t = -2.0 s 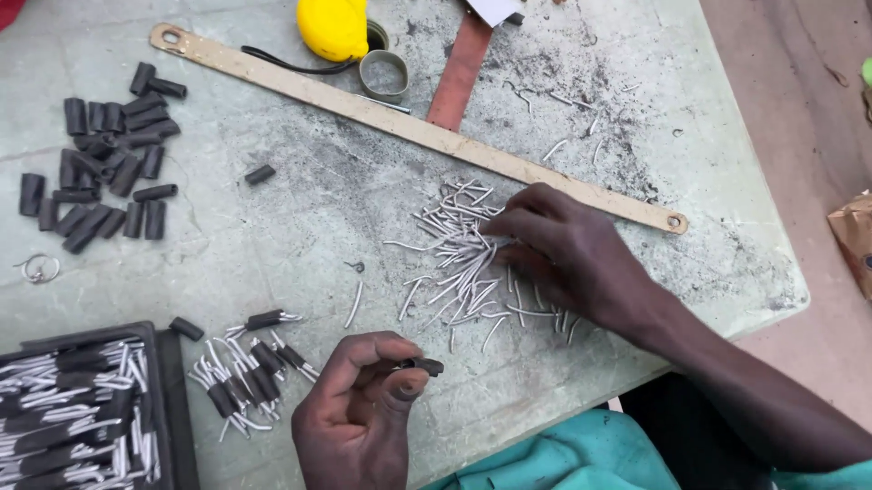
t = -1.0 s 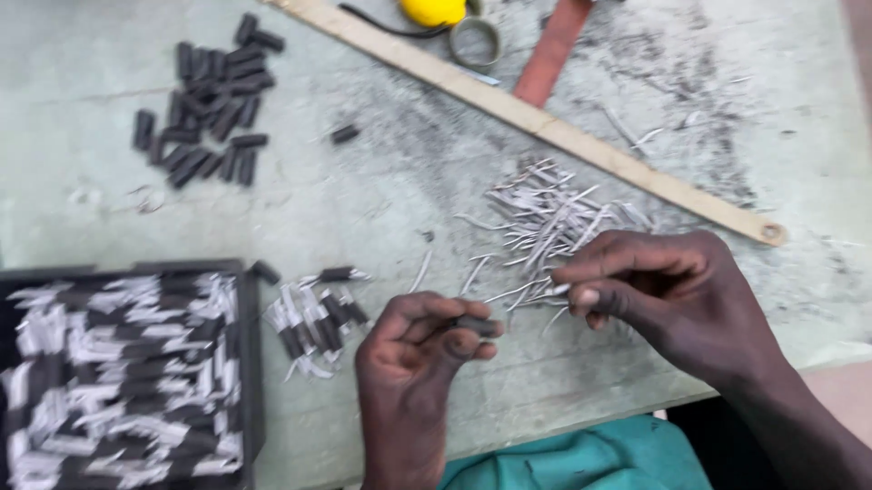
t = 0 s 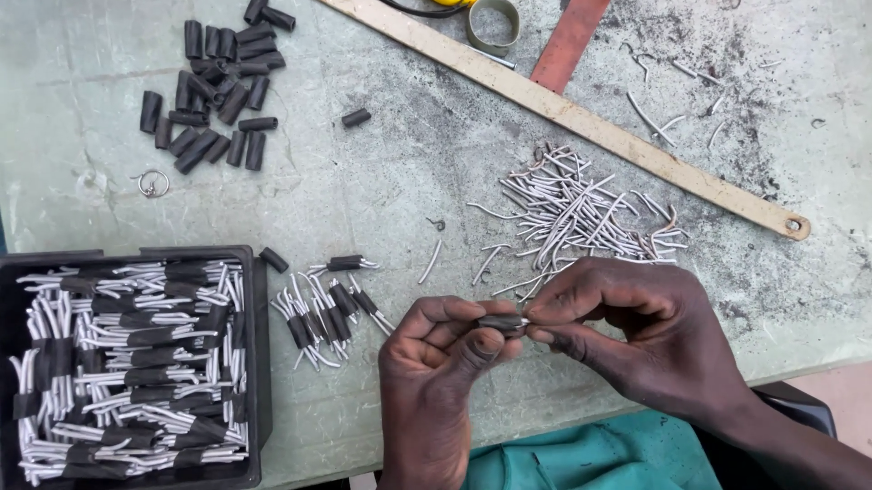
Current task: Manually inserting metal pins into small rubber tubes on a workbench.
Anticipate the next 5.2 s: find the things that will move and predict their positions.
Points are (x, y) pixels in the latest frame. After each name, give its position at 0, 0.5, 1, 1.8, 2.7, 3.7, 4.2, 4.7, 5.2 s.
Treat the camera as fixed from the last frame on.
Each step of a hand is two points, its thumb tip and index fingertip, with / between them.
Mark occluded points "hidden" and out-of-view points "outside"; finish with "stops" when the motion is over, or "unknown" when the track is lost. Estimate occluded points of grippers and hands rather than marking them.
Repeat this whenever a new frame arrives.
black rubber tube: (501, 323) (494, 320) (492, 320) (510, 330) (486, 328) (496, 319) (506, 328) (524, 343) (532, 345)
small bunch of metal pins: (525, 323) (524, 324) (516, 318) (531, 332) (513, 326) (546, 319) (538, 326) (538, 343) (538, 348)
left hand: (498, 329)/(479, 316) (495, 326)/(472, 314) (492, 326)/(472, 322) (504, 336)/(494, 326) (492, 333)/(477, 318) (495, 329)/(487, 309) (496, 333)/(498, 327) (517, 347)/(510, 342) (531, 349)/(519, 348)
right hand: (538, 336)/(538, 329) (545, 335)/(522, 307) (537, 341)/(524, 326) (558, 340)/(544, 323) (554, 341)/(532, 321) (599, 328)/(583, 299) (578, 328)/(567, 309) (544, 348)/(577, 335) (547, 361)/(557, 351)

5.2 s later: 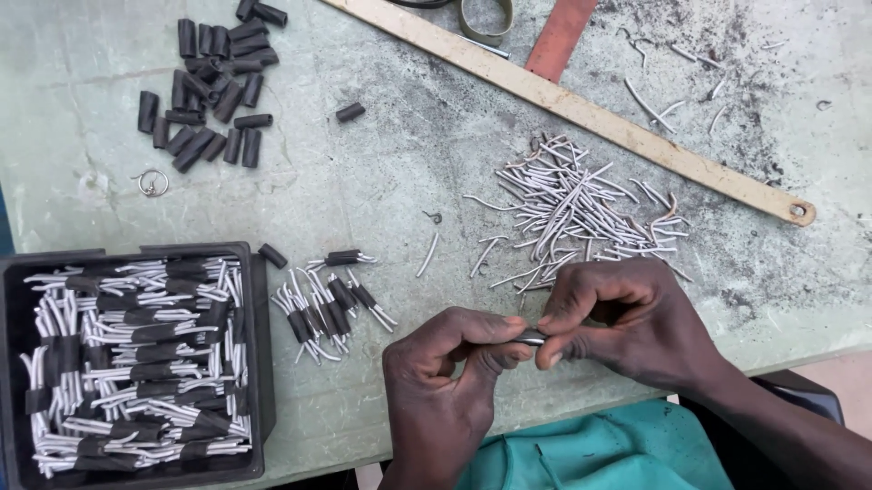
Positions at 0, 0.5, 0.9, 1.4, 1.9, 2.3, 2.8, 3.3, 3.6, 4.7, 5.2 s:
black rubber tube: (529, 336) (519, 261) (366, 306) stops
black rubber tube: (350, 112) (350, 112) (350, 112) (358, 112) (375, 291) (362, 290) (416, 290) (478, 314) (489, 317) (462, 298) (483, 314)
small bunch of metal pins: (534, 339) (503, 261) (362, 303) stops
small bunch of metal pins: hidden hidden hidden hidden hidden (411, 276) (453, 291) (492, 311) (480, 315) (473, 298) (504, 313)
left hand: (527, 340)/(514, 339) (477, 341)/(447, 322) outside/(568, 462) (435, 336)/(435, 317) (347, 301)/(357, 287) (341, 298)/(365, 273) (407, 301)/(411, 279) (472, 312)/(472, 302) (484, 319)/(484, 303) (460, 306)/(453, 294) (479, 322)/(470, 315)
right hand: (542, 352)/(553, 341) (537, 286)/(529, 271) (369, 326)/(374, 309) (355, 113)/(351, 105) (487, 258)/(472, 258) (448, 263)/(418, 257) (475, 303)/(475, 289) (497, 329)/(505, 310) (509, 332)/(518, 314) (596, 275)/(614, 279) (556, 307)/(592, 309)

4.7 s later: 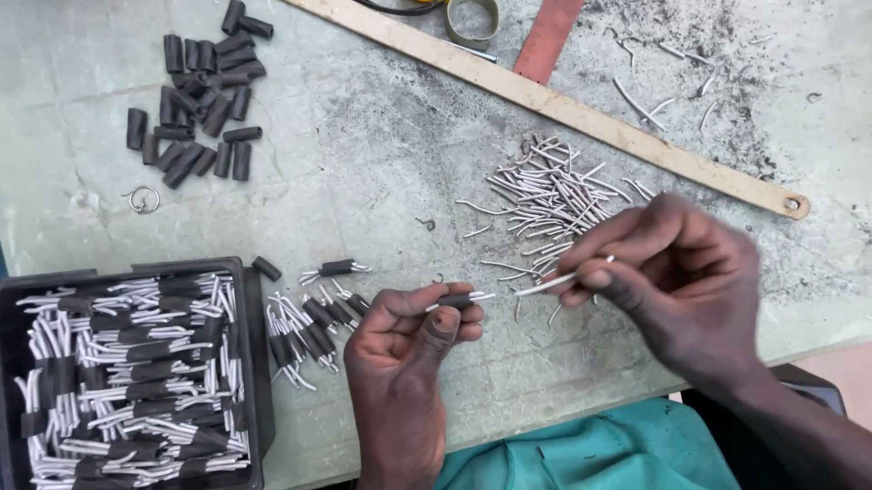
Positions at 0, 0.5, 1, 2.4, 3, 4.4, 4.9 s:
black rubber tube: (455, 299) (477, 316) (479, 320) (496, 333) (448, 302) (289, 362) hidden
black rubber tube: hidden hidden hidden hidden hidden (226, 131) (492, 359)
small bunch of metal pins: (466, 299) (495, 313) (470, 320) (483, 330) (439, 300) (289, 362) hidden
left hand: (454, 308)/(447, 296) (473, 323)/(464, 316) (475, 321)/(467, 315) (478, 328)/(495, 322) (437, 306)/(445, 297) (505, 477)/(478, 423) (476, 355)/(489, 338)
right hand: (587, 273)/(605, 276) (549, 306)/(585, 306) (512, 333)/(515, 332) (517, 339)/(531, 334) (577, 286)/(570, 276) (235, 140)/(246, 138) (494, 382)/(497, 365)

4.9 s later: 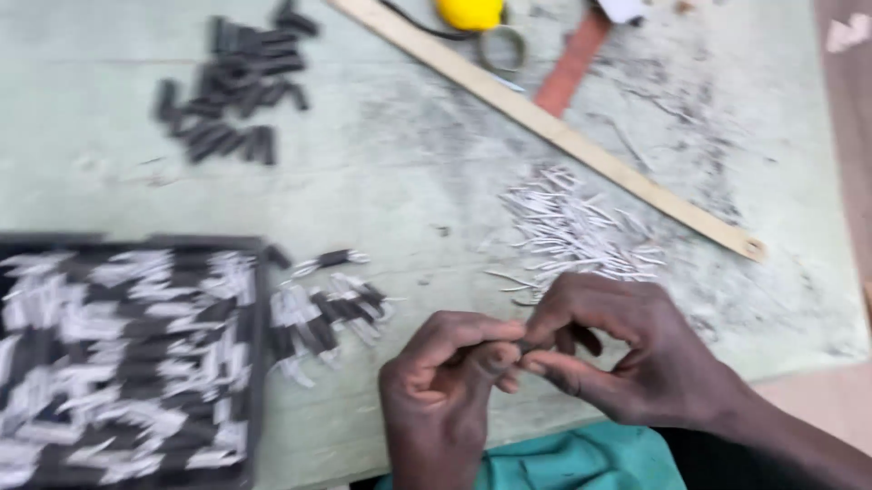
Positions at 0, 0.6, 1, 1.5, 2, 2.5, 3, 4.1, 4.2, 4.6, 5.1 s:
black rubber tube: (523, 346) (503, 264) (516, 271) (512, 266) (531, 283) (535, 293) (540, 294) (505, 272) (510, 273) (523, 279) (522, 282)
small bunch of metal pins: hidden (579, 237) (607, 217) (619, 234) (560, 289) (539, 293) (531, 294) (492, 272) (498, 272) (516, 281) (515, 282)
small bunch of metal pins: hidden hidden hidden hidden hidden hidden hidden (623, 247) (637, 249) (599, 285) (591, 290)
left hand: (510, 340)/(517, 328) (514, 266)/(513, 245) (520, 269)/(516, 256) (514, 267)/(509, 255) (533, 278)/(528, 272) (539, 291)/(526, 284) (543, 295)/(529, 288) (508, 275)/(494, 267) (513, 274)/(499, 266) (523, 283)/(508, 276) (525, 280)/(510, 276)
right hand: (528, 366)/(525, 353) (578, 252)/(576, 224) (610, 230)/(611, 196) (625, 237)/(629, 225) (574, 296)/(587, 298) (549, 325)/(582, 297) (565, 311)/(578, 295) (602, 246)/(597, 236) (613, 244)/(614, 243) (595, 290)/(583, 279) (607, 299)/(600, 279)

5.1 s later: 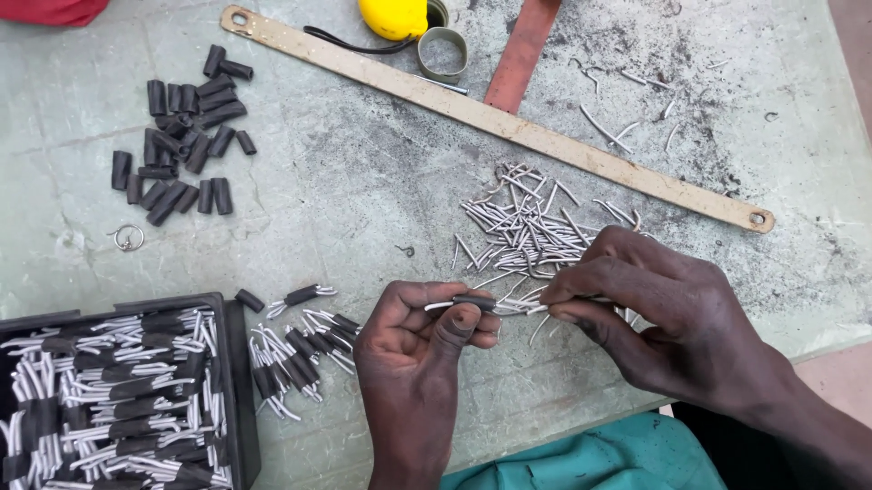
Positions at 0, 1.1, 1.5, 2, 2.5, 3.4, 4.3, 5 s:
black rubber tube: (473, 302) (479, 305) (486, 313) (498, 306) (528, 292) (527, 287) (421, 280) (450, 293)
small bunch of metal pins: (466, 304) (473, 307) (477, 314) (493, 308) (513, 300) (511, 293) (421, 280) (450, 293)
left hand: (472, 302)/(463, 296) (476, 307)/(463, 306) (486, 312)/(461, 314) (489, 318)/(501, 295) (492, 314)/(516, 279) (476, 306)/(479, 289) (423, 279)/(438, 270) (446, 291)/(456, 284)
right hand: (557, 313)/(548, 292) (550, 299)/(545, 287) (536, 328)/(533, 320) (534, 321)/(527, 304) (549, 292)/(538, 287) (550, 289)/(542, 287) (546, 296)/(501, 280) (528, 311)/(515, 306)

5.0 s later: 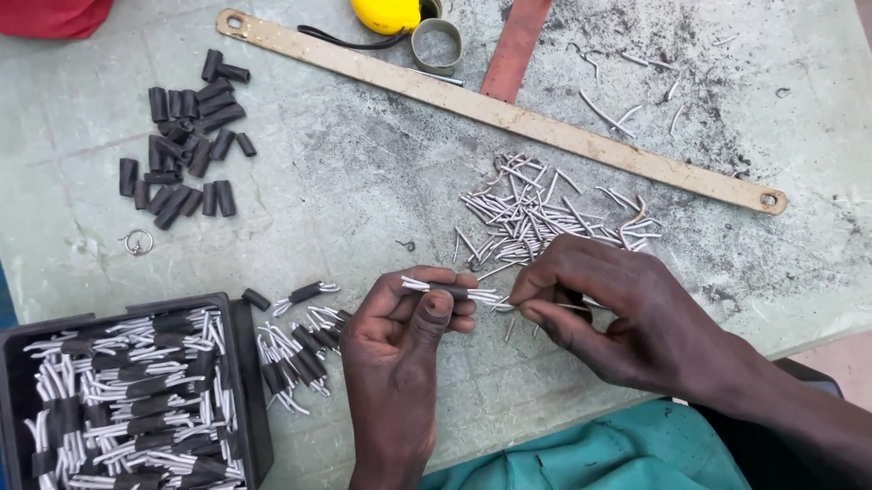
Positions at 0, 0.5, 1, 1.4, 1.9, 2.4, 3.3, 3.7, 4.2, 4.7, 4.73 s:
black rubber tube: (448, 291) (474, 307) (483, 309) (467, 294) (286, 368) hidden hidden hidden hidden hidden hidden
black rubber tube: hidden hidden hidden hidden hidden hidden (255, 123) (491, 269) (464, 269) (478, 282) (477, 283)
black rubber tube: hidden hidden hidden hidden hidden hidden (266, 156) (393, 218) stops
small bunch of metal pins: (448, 291) (468, 305) (477, 307) (467, 294) (288, 367) hidden hidden hidden hidden hidden hidden
small bunch of metal pins: hidden hidden hidden (541, 279) (571, 268) (588, 247) (559, 238) (559, 216) (533, 272) (522, 297) (522, 297)
left hand: (444, 289)/(455, 281) (472, 300)/(483, 297) (486, 308)/(490, 306) (462, 294)/(475, 279) (323, 381)/(279, 365) (230, 266)/(192, 238) (266, 151)/(249, 109) (513, 277)/(502, 260) (466, 280)/(452, 261) (480, 289)/(462, 262) (483, 290)/(466, 265)
right hand: (527, 307)/(514, 303) (518, 317)/(527, 317) (524, 321)/(531, 328) (555, 275)/(537, 263) (600, 260)/(579, 255) (612, 245)/(591, 224) (562, 255)/(557, 221) (582, 219)/(563, 209) (567, 300)/(581, 301) (552, 326)/(556, 302) (552, 324)/(555, 301)

